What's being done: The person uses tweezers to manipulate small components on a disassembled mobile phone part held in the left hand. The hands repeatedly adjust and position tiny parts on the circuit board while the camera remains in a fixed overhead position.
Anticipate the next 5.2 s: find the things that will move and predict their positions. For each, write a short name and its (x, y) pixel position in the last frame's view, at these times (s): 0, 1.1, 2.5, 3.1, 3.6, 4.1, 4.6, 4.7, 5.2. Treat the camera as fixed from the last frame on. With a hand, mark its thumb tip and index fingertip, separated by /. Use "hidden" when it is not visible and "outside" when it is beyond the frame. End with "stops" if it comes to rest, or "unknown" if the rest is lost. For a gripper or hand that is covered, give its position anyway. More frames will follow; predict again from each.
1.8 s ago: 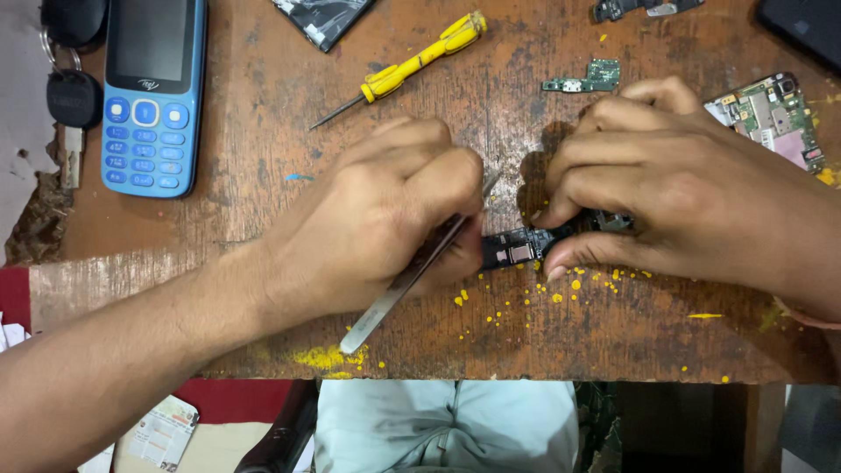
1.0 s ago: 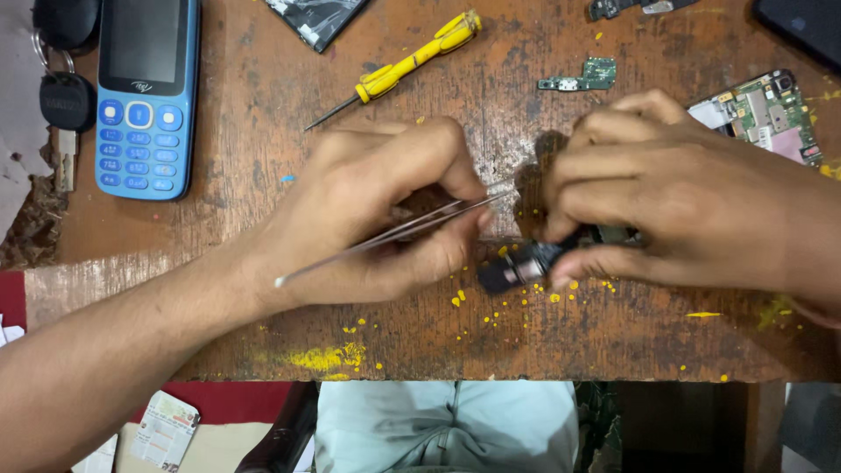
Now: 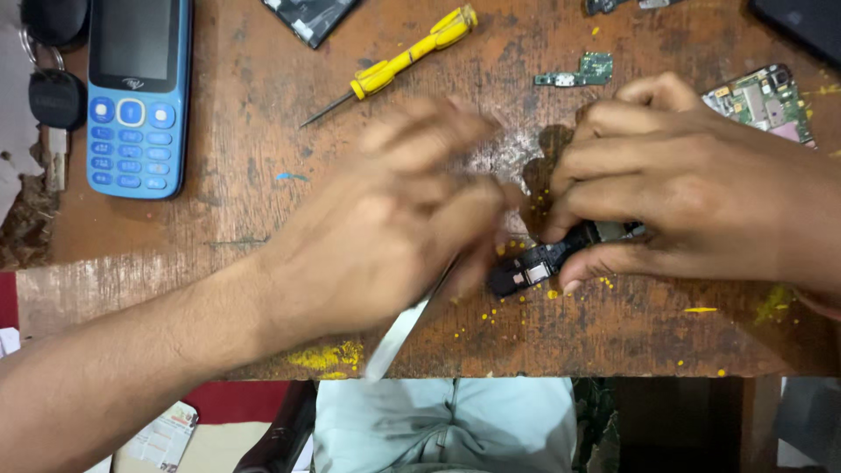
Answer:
metal tweezers: (431, 292) (410, 286) (404, 289) (430, 321) (431, 327) (429, 312) (439, 267) (443, 261) (426, 309)
small black charging-port circuit board: (539, 263) (525, 240) (527, 238) (527, 233) (524, 227) (521, 223) (522, 226) (519, 226) (529, 226)
left hand: (488, 255)/(494, 205) (464, 269)/(470, 227) (459, 272)/(453, 254) (475, 294)/(472, 265) (486, 311)/(478, 272) (481, 275)/(468, 240) (479, 241)/(472, 216) (480, 239)/(482, 210) (478, 253)/(469, 248)
right hand: (589, 291)/(559, 239) (574, 270)/(564, 208) (572, 271)/(569, 208) (570, 270)/(570, 210) (566, 268)/(552, 206) (549, 265)/(554, 206) (573, 279)/(567, 219) (588, 269)/(557, 179) (566, 258)/(520, 183)

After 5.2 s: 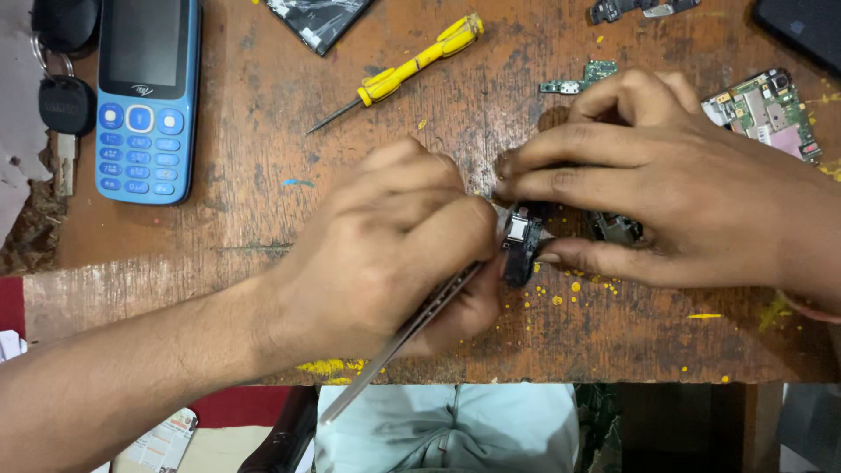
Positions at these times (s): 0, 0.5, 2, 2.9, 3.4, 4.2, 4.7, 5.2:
metal tweezers: (420, 319) (439, 318) (432, 301) (433, 298) (432, 302) (430, 309) (432, 304) (421, 332)
left hand: (472, 263)/(463, 259) (493, 303)/(481, 275) (499, 299)/(483, 272) (494, 295)/(478, 269) (495, 298)/(476, 279) (490, 305)/(479, 287) (502, 303)/(490, 288) (497, 316)/(498, 290)
right hand: (560, 266)/(514, 192) (578, 269)/(543, 207) (571, 269)/(547, 210) stops

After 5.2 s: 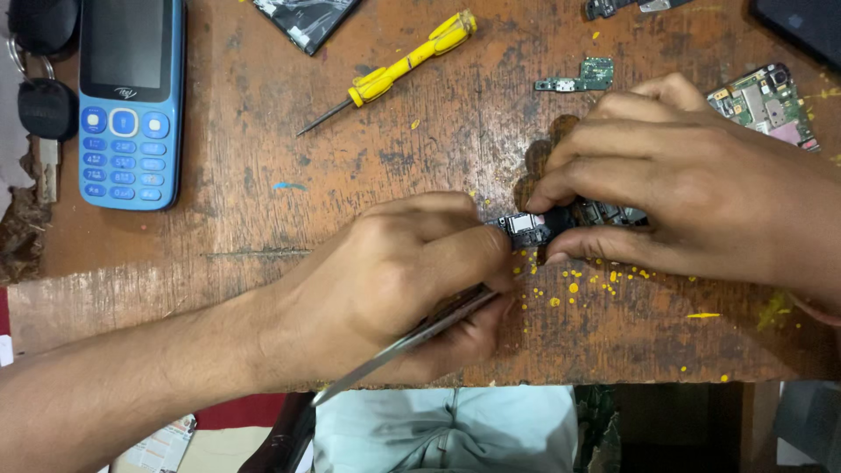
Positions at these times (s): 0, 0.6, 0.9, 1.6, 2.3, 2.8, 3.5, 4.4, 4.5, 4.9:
metal tweezers: (420, 335) (433, 310) (436, 313) (430, 311) (429, 305) (432, 307) (429, 299) (430, 300) (427, 296) (431, 301)
left hand: (499, 317)/(499, 292) (491, 301)/(494, 274) (492, 303)/(485, 280) (490, 309)/(486, 283) (488, 296)/(487, 270) stops

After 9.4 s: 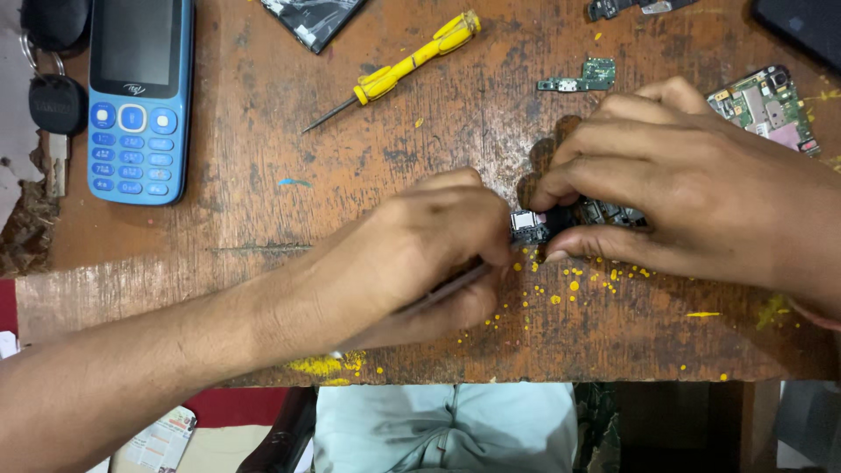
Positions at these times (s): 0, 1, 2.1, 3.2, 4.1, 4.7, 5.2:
metal tweezers: (434, 294) (419, 293) (405, 287) (426, 285) (422, 286) stops
left hand: (489, 293)/(483, 269) (473, 287)/(467, 265) (461, 279)/(455, 261) (485, 278)/(481, 255) (480, 283)/(469, 258) (480, 270)/(466, 250) (481, 278)/(469, 256)
right hand: (572, 267)/(545, 201) (566, 268)/(554, 199) (565, 266)/(548, 192) (558, 286)/(528, 180) (556, 288)/(518, 178) stops

